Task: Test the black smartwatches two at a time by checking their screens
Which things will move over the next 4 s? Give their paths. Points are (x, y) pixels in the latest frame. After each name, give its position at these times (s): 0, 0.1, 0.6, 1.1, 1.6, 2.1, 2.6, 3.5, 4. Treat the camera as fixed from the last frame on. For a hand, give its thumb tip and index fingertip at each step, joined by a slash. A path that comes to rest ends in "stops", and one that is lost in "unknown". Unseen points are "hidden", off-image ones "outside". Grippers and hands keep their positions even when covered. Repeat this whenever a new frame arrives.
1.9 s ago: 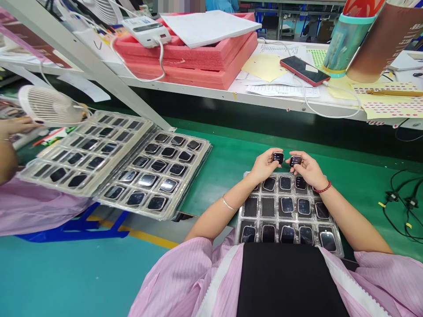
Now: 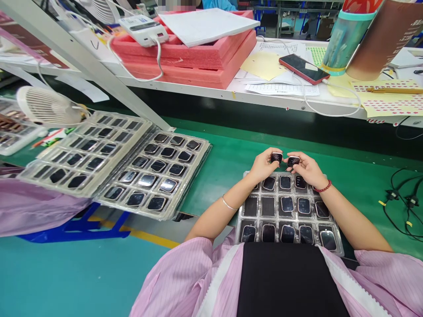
left hand: (278, 164)/(282, 154) (279, 164)/(282, 154) (280, 163)/(282, 153) (280, 163)/(282, 153) (275, 167)/(282, 152) (275, 166)/(282, 153) (281, 164)/(282, 152) (284, 162)/(281, 154) (284, 157)/(282, 160)

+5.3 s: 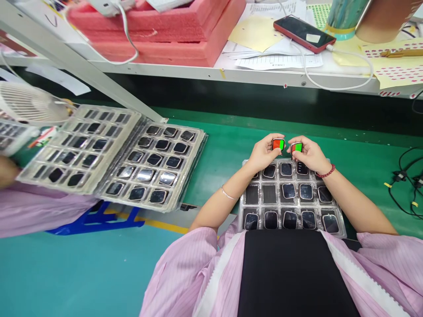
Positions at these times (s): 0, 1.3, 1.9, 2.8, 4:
left hand: (284, 150)/(284, 139) (280, 151)/(286, 138) (281, 151)/(284, 140) (282, 153)/(279, 131) (284, 151)/(280, 132)
right hand: (291, 154)/(289, 144) (294, 154)/(290, 145) (295, 155)/(290, 144) (291, 155)/(288, 137) (292, 152)/(292, 134)

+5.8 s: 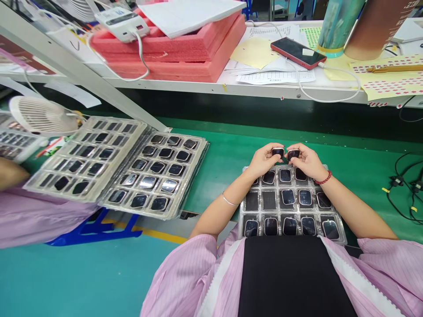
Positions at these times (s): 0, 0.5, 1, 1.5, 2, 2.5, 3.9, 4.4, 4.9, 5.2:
black smartwatch: (278, 152) (277, 153) (277, 153) (278, 152) (298, 205) (270, 217) (275, 170) (270, 167) (263, 163) (277, 156)
black smartwatch: (293, 154) (293, 156) (293, 155) (293, 156) (294, 155) (300, 181) (299, 169) (305, 165) (314, 161) (293, 156)
left hand: (281, 157)/(283, 149) (283, 155)/(283, 150) (282, 158)/(283, 149) (278, 161)/(283, 146) (281, 219)/(320, 189) (258, 233)/(295, 188) (279, 178)/(281, 163) unknown
right hand: (289, 161)/(287, 151) (289, 159)/(287, 152) (289, 159)/(287, 152) (289, 162)/(287, 153) (289, 160)/(288, 151) (314, 180)/(292, 170) (296, 175)/(292, 162) unknown

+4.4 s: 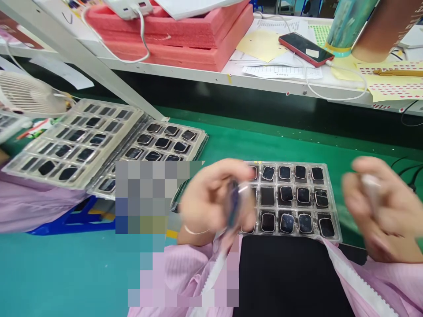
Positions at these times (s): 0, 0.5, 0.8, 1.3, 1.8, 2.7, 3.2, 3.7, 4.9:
black smartwatch: (273, 162) (267, 157) (278, 153) (275, 153) (278, 149) (283, 155) (283, 155) (276, 155) (249, 195)
black smartwatch: (308, 162) (317, 158) (294, 153) (293, 153) (291, 150) (289, 156) (289, 156) (292, 158) hidden

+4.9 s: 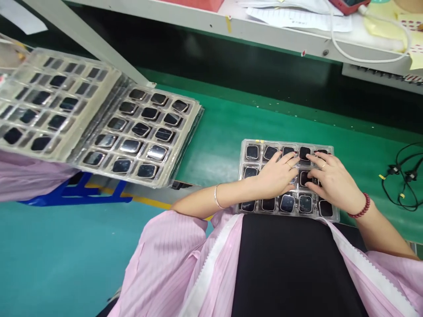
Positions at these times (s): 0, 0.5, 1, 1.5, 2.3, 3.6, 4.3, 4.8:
black smartwatch: (289, 180) (290, 177) (286, 122) (289, 125) (284, 129) (284, 129) (291, 128) (281, 128)
black smartwatch: (305, 179) (315, 164) (300, 126) (305, 127) (301, 133) (293, 133) (303, 133) (299, 135)
left hand: (292, 186)/(295, 175) (289, 181)/(288, 171) (290, 127)/(290, 120) (287, 125)/(291, 118) (285, 135)/(289, 125) (286, 130)/(284, 128) (291, 139)/(289, 128) (280, 137)/(285, 125)
right hand: (305, 180)/(306, 178) (307, 173)/(315, 171) (300, 125)/(296, 117) (311, 130)/(302, 117) (299, 135)/(295, 125) (290, 133)/(289, 128) (296, 142)/(295, 129) (296, 142)/(291, 131)

